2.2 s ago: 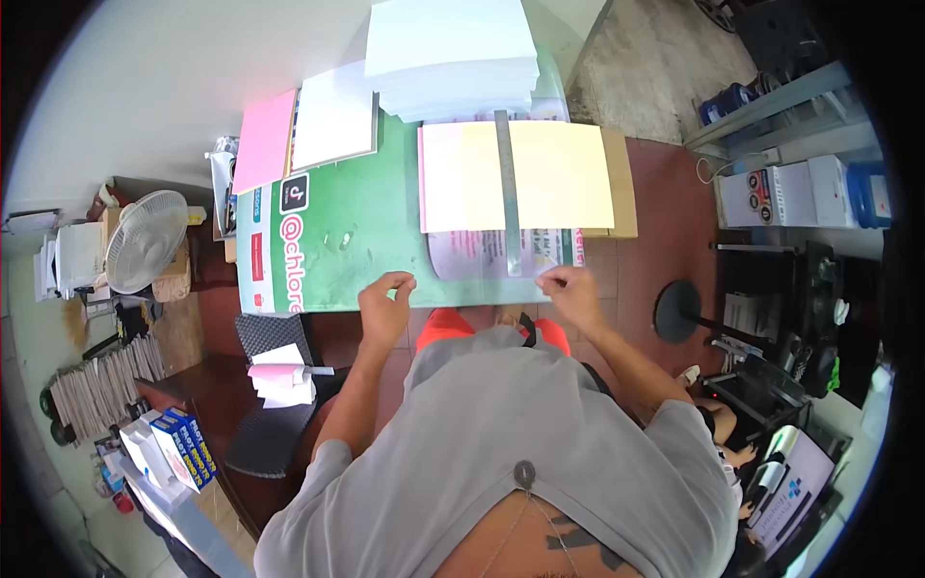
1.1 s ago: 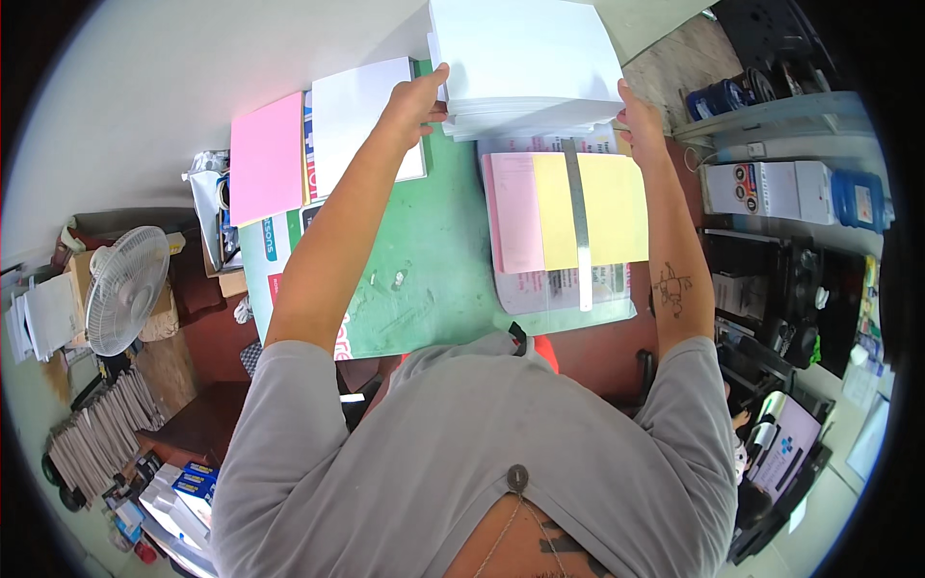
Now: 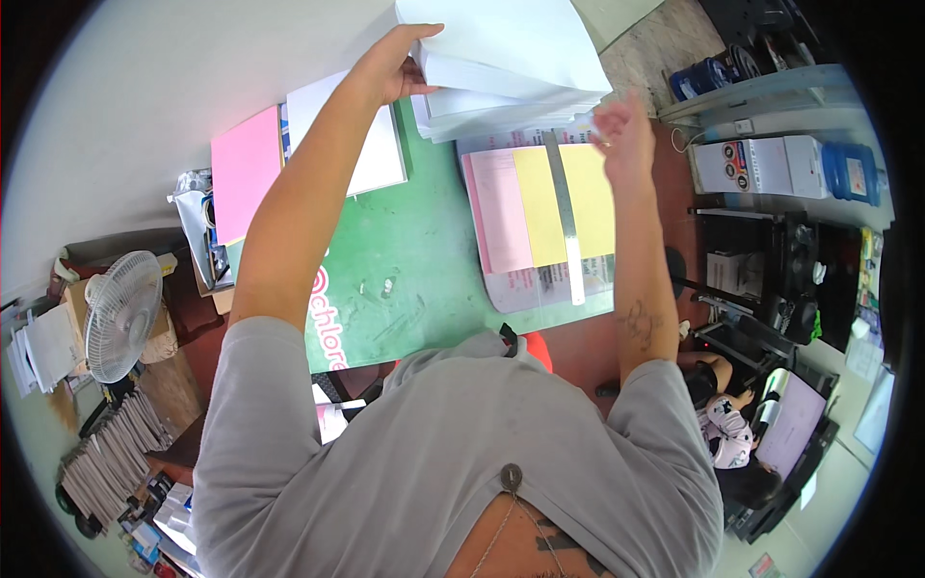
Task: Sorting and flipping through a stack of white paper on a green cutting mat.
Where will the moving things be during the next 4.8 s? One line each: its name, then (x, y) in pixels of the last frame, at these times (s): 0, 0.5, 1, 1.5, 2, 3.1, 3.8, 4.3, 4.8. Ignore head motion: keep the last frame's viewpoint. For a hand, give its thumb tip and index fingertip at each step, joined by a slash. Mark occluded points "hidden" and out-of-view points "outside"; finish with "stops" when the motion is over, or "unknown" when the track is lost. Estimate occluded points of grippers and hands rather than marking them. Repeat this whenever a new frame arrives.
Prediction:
stack of white paper: (506, 46) (510, 40) (501, 49) (494, 50) (499, 53) (404, 32) (408, 342) (379, 332) (374, 330)
left hand: (443, 28)/(434, 50) (451, 27)/(444, 41) (434, 53)/(433, 59) (426, 67)/(421, 72) (435, 38)/(438, 55) (340, 180)/(423, 176) (364, 394)/(358, 370) (341, 337)/(344, 329) (320, 315)/(329, 314)
right hand: (625, 89)/(606, 104) (626, 76)/(588, 91) (597, 76)/(589, 77) (594, 69)/(607, 81) (559, 59)/(588, 69) outside (473, 355)/(459, 324) (434, 353)/(438, 325) (416, 316)/(416, 293)

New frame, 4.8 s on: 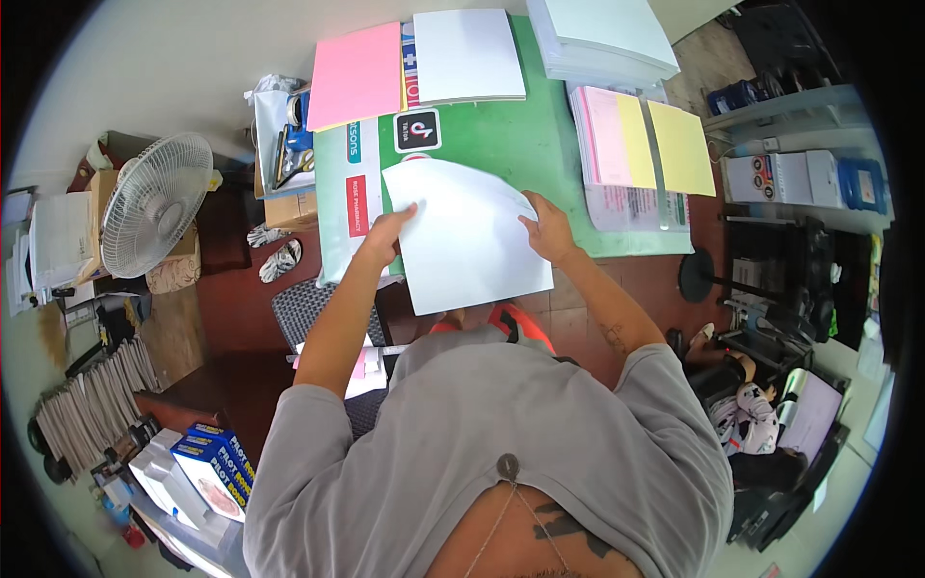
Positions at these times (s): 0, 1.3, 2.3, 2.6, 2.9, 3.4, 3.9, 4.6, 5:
stack of white paper: (468, 236) (503, 234) (492, 209) (486, 211) (498, 216) (483, 199) (474, 182) (470, 191) (478, 142)
left hand: (417, 207)/(420, 215) (476, 229)/(469, 206) (454, 211)/(448, 201) (432, 215)/(427, 223) (452, 206)/(453, 207) (428, 199)/(424, 195) (437, 230)/(419, 205) (438, 199)/(427, 196) (414, 191)/(402, 174)
right hand: (524, 217)/(527, 194) (515, 220)/(503, 198) (520, 212)/(519, 199) (539, 206)/(549, 205) (534, 191)/(525, 195) (533, 186)/(528, 181) (539, 206)/(547, 179) (501, 178)/(509, 173) (551, 183)/(552, 164)

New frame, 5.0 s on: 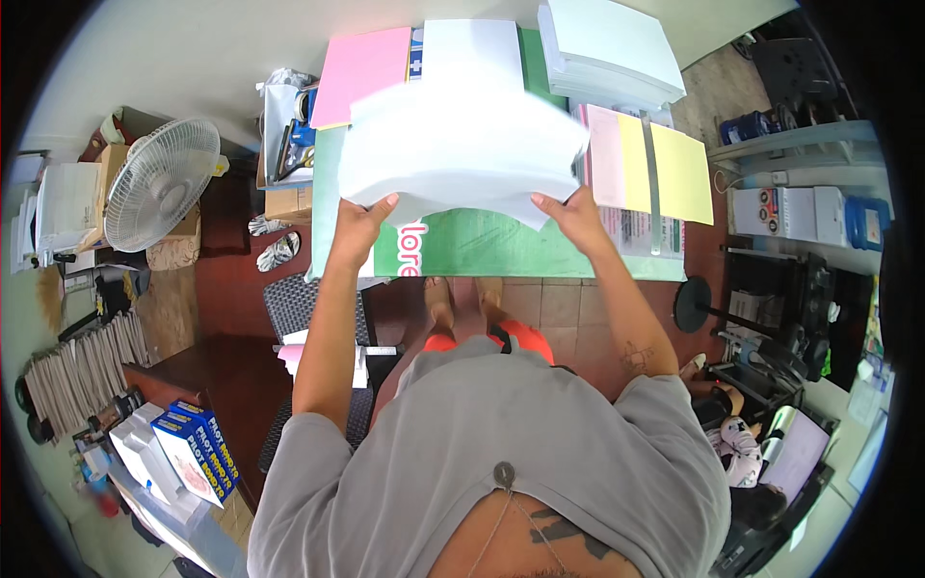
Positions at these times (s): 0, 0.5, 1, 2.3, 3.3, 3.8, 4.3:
stack of white paper: (462, 152) (466, 172) (466, 179) (462, 225) (461, 223) (461, 218) (470, 217)
left hand: (397, 197)/(388, 179) (426, 205)/(407, 174) (423, 204)/(406, 177) (439, 253)/(420, 239) (455, 239)/(436, 230) (429, 205)/(410, 201) (431, 218)/(410, 196)
right hand: (533, 197)/(538, 178) (517, 183)/(541, 141) (517, 184)/(530, 157) (496, 241)/(506, 224) (473, 238)/(485, 225) (488, 214)/(509, 211) (498, 205)/(501, 190)

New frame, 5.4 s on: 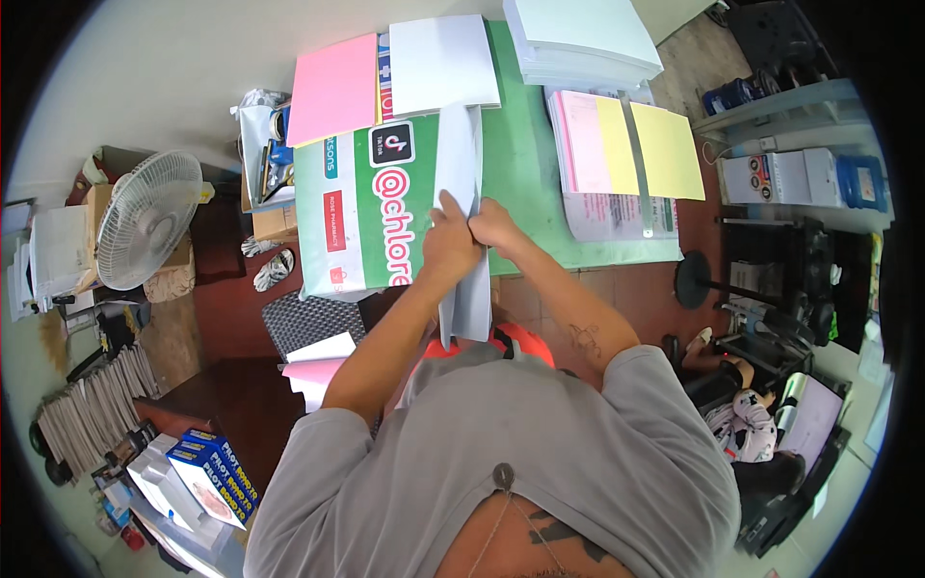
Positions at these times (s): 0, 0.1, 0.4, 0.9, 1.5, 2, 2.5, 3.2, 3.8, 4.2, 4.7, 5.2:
stack of white paper: (462, 217) (464, 223) (440, 224) (429, 171) (442, 169) (443, 183) (441, 192) (438, 213) (423, 214) (437, 218) (453, 208) (448, 217)
left hand: (450, 234)/(424, 199) (440, 231)/(423, 200) (425, 248)/(415, 237) (391, 234)/(394, 224) (417, 230)/(388, 200) (419, 237)/(396, 214) (416, 243)/(380, 206) (411, 247)/(391, 211) (410, 247)/(392, 210) (407, 248)/(397, 221) (406, 250)/(394, 217) (408, 250)/(381, 204)
right hand: (467, 223)/(473, 213) (473, 219)/(472, 214) (458, 235)/(470, 225) (488, 215)/(481, 202) (478, 216)/(497, 173) (480, 225)/(502, 176) (487, 233)/(528, 164) (480, 274)/(468, 173) (439, 254)/(405, 175) (480, 253)/(452, 165) (569, 158)/(509, 146) (581, 176)/(517, 167)

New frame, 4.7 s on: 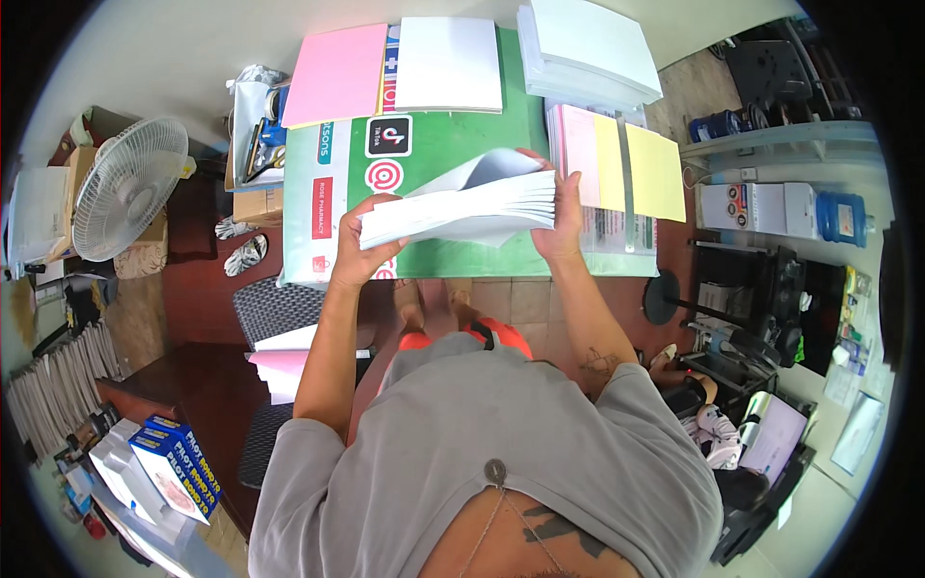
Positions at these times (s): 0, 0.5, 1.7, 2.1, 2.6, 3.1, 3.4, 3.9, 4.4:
stack of white paper: (462, 205) (457, 213) (453, 227) (454, 226) (454, 225) (453, 228) (453, 228) (454, 228) (454, 220)
thin bunch of white sheets: hidden hidden (504, 209) (501, 204) (479, 199) (475, 199) (476, 197) (477, 198) (479, 157)
left hand: (410, 240)/(402, 206) (413, 240)/(391, 192) (422, 236)/(399, 208) (422, 235)/(399, 207) (422, 235)/(399, 204) (422, 236)/(399, 205) (421, 236)/(399, 205) (422, 235)/(399, 204) (424, 222)/(389, 171)
right hand: (580, 173)/(522, 154) (590, 192)/(529, 175) (497, 212)/(496, 205) (502, 200)/(498, 197) (510, 221)/(500, 212) (507, 216)/(499, 209) (509, 220)/(502, 207) (514, 220)/(501, 206) (564, 153)/(563, 140)

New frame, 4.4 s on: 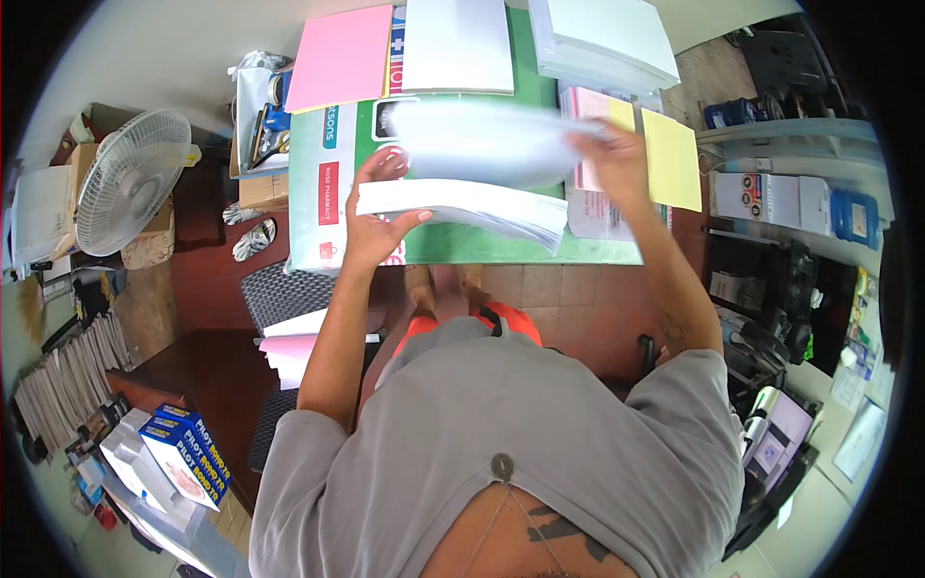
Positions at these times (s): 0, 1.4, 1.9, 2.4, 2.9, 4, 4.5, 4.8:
stack of white paper: (462, 207) (491, 177) (491, 177) (448, 186) (421, 195) (415, 180) stops
thin bunch of white sheets: (488, 142) (413, 201) (395, 200) (354, 229) (275, 222) (448, 164) (396, 185) (391, 179)
left hand: (432, 209)/(394, 157) (368, 223)/(355, 213) (362, 234)/(353, 224) (324, 272)/(324, 258) (293, 239)/(286, 220) (450, 220)/(437, 171) (391, 200)/(398, 179) (404, 201)/(404, 172)
right hand: (577, 138)/(577, 124) (443, 138)/(441, 133) (437, 140)/(438, 135) (468, 161)/(497, 131) (445, 163)/(479, 141) (452, 204)/(447, 185) (518, 166)/(521, 156) (504, 176)/(492, 148)

